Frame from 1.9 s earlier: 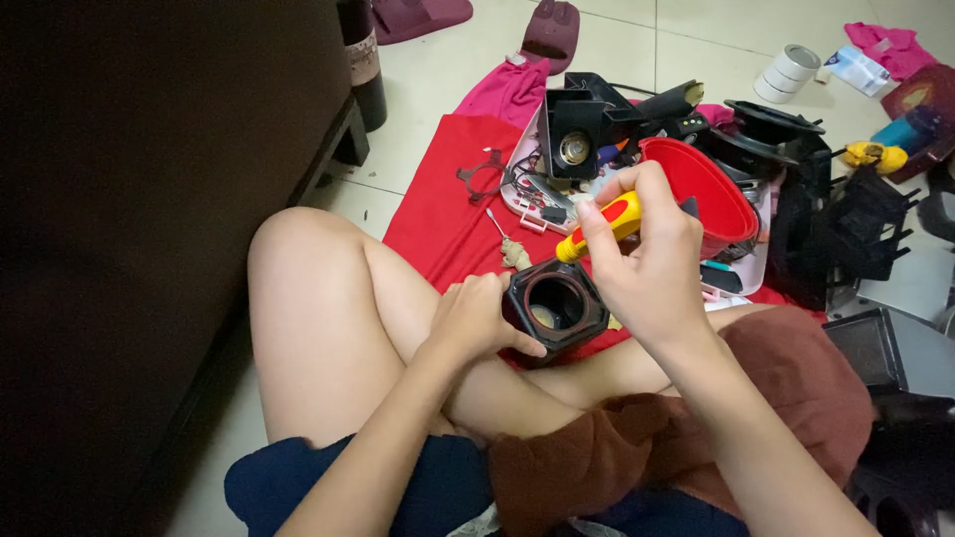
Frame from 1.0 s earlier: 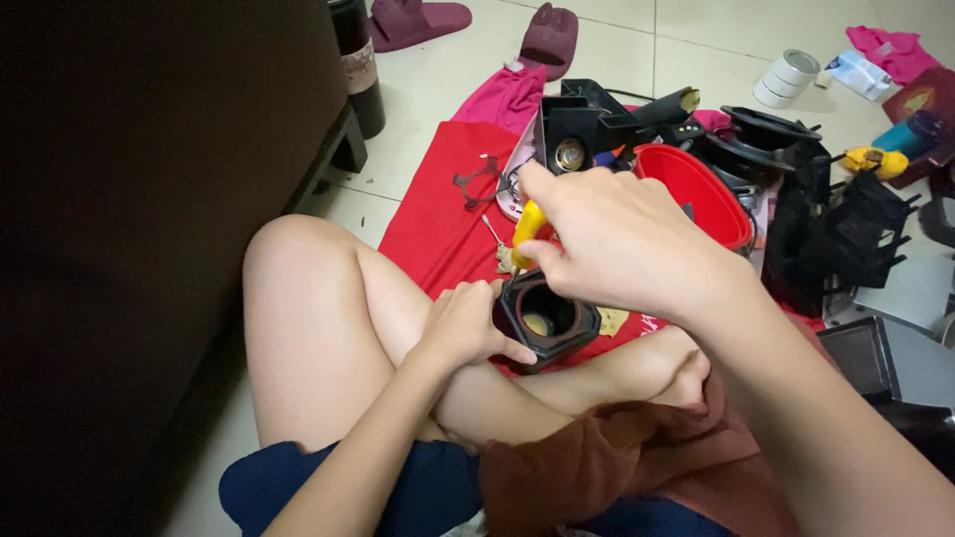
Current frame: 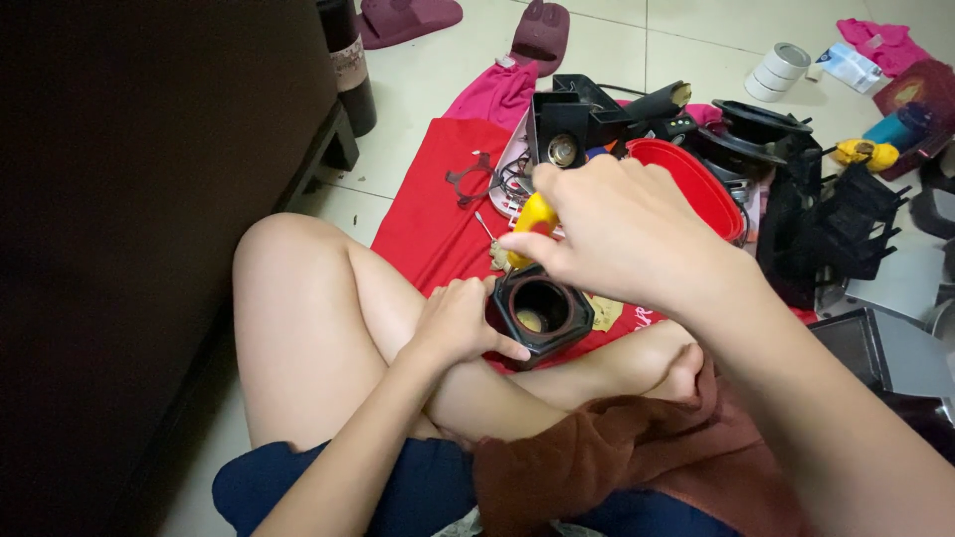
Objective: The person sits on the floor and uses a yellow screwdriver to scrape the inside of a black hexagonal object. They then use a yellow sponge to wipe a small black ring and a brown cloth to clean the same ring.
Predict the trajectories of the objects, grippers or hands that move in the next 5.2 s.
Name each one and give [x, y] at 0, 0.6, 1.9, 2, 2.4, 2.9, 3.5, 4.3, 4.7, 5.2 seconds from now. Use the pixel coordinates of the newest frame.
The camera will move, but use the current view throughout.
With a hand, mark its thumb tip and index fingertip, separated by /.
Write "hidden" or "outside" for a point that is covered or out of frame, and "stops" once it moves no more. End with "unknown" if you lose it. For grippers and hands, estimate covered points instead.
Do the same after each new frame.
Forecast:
yellow screwdriver: [530, 227] [538, 225] [542, 220] [541, 225] [531, 230] [543, 221] [550, 226] [541, 227] [539, 238] [538, 235]
right hand: [513, 240]/[566, 208] [519, 234]/[574, 199] [535, 232]/[582, 192] [559, 246]/[536, 185] [556, 232]/[550, 195] [535, 219]/[591, 196] [539, 217]/[595, 196] [549, 234]/[575, 213] [540, 218]/[584, 202] [539, 251]/[563, 203]

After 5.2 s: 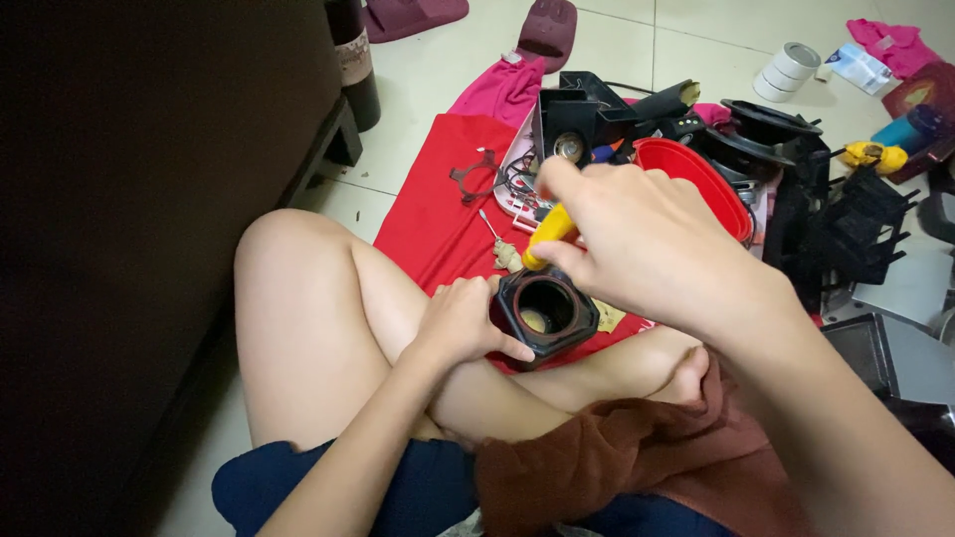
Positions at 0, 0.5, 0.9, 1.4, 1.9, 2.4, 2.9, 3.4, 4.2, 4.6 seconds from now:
right hand: [547, 251]/[573, 203] [551, 241]/[569, 215] [549, 237]/[574, 211] [529, 218]/[587, 219] [535, 230]/[593, 213] [547, 243]/[577, 208] [560, 232]/[584, 204] [532, 212]/[602, 214] [533, 216]/[566, 189] [536, 217]/[592, 208]

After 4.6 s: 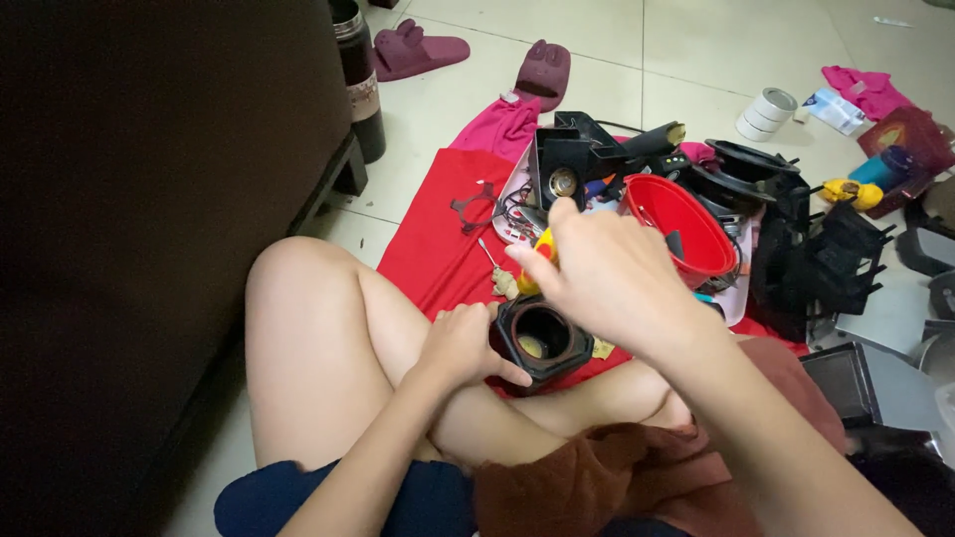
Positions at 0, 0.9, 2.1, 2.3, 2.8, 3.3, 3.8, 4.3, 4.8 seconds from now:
yellow screwdriver: [537, 261] [527, 263] [730, 322] [720, 321] [687, 309] [647, 284] [632, 269] [599, 238] [596, 215]
left hand: [522, 385]/[494, 339] [519, 385]/[491, 340] [523, 373]/[503, 300] [510, 392]/[515, 296] [536, 392]/[530, 309] [528, 393]/[520, 310] [525, 390]/[515, 307] [531, 379]/[512, 316] [600, 244]/[595, 225]
right hand: [523, 254]/[575, 245] [529, 265]/[556, 232] [812, 313]/[803, 327] [807, 316]/[791, 336] [748, 289]/[743, 313] [669, 253]/[687, 271] [650, 235]/[672, 257] [591, 209]/[632, 216] [585, 207]/[623, 208]

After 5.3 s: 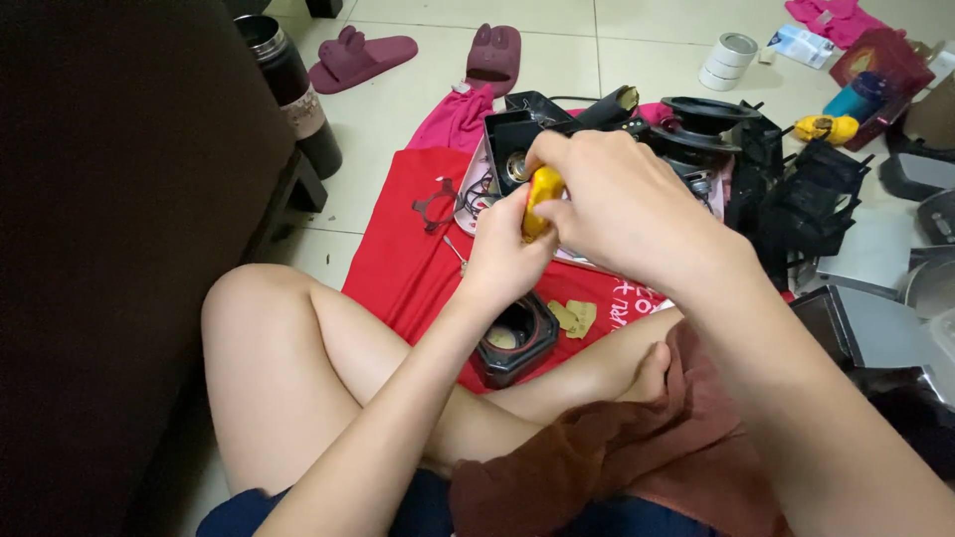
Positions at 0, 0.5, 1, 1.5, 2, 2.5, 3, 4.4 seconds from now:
left hand: [559, 230]/[555, 212] [559, 230]/[563, 211] [571, 228]/[567, 226] [555, 227]/[558, 230] [547, 214]/[549, 225] [573, 227]/[561, 216] [555, 221]/[557, 227] [576, 234]/[566, 216]
right hand: [541, 208]/[546, 172] [550, 200]/[565, 185] [518, 191]/[578, 194] [529, 217]/[544, 178] [538, 211]/[553, 193] [535, 194]/[584, 184] [540, 212]/[552, 190] [528, 195]/[562, 190]

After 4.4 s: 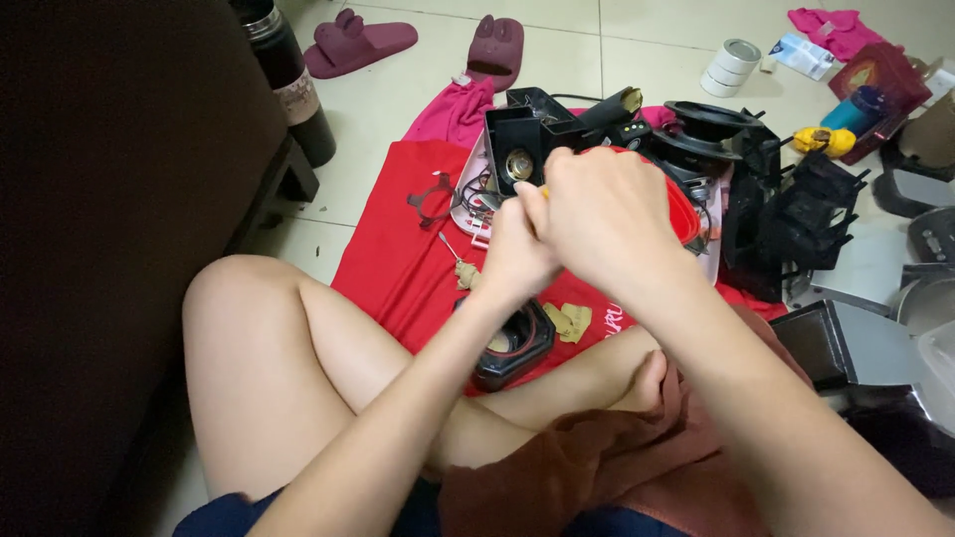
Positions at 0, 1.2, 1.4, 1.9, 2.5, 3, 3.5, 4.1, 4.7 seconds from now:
yellow screwdriver: [542, 195] [513, 212] [527, 230] [534, 196] [527, 194] [522, 200] [542, 213] [552, 228] [625, 263]
black hexagonal speaker housing: [509, 340] [509, 340] [509, 340] [509, 340] [509, 340] [509, 340] [509, 340] [509, 340] [495, 326]
left hand: [583, 235]/[573, 216] [565, 243]/[553, 237] [546, 226]/[539, 246] [555, 220]/[547, 238] [557, 204]/[548, 208] [567, 220]/[557, 213] [585, 252]/[567, 237] [562, 284]/[533, 241] [484, 378]/[459, 301]
right hand: [538, 193]/[573, 190] [520, 225]/[540, 199] [521, 198]/[578, 202] [515, 190]/[572, 193] [527, 200]/[552, 184] [527, 209]/[546, 187] [541, 208]/[575, 201] [543, 202]/[602, 214] [682, 239]/[678, 267]

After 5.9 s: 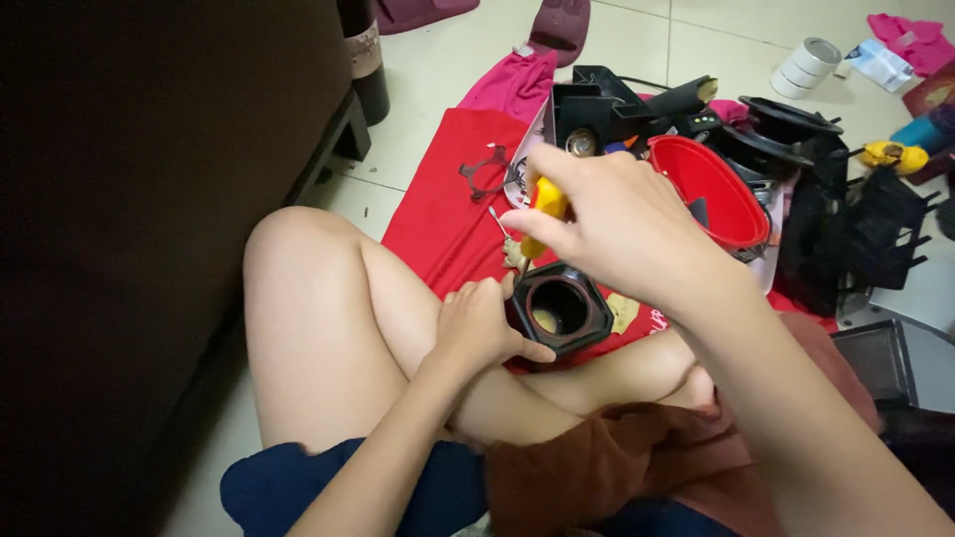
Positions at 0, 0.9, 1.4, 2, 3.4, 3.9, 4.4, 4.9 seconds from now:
right hand: [517, 221]/[547, 195] [544, 202]/[605, 205] [546, 218]/[586, 200] [556, 238]/[577, 198] [553, 239]/[584, 199] [547, 222]/[604, 211] [548, 209]/[606, 205] [539, 214]/[598, 197]

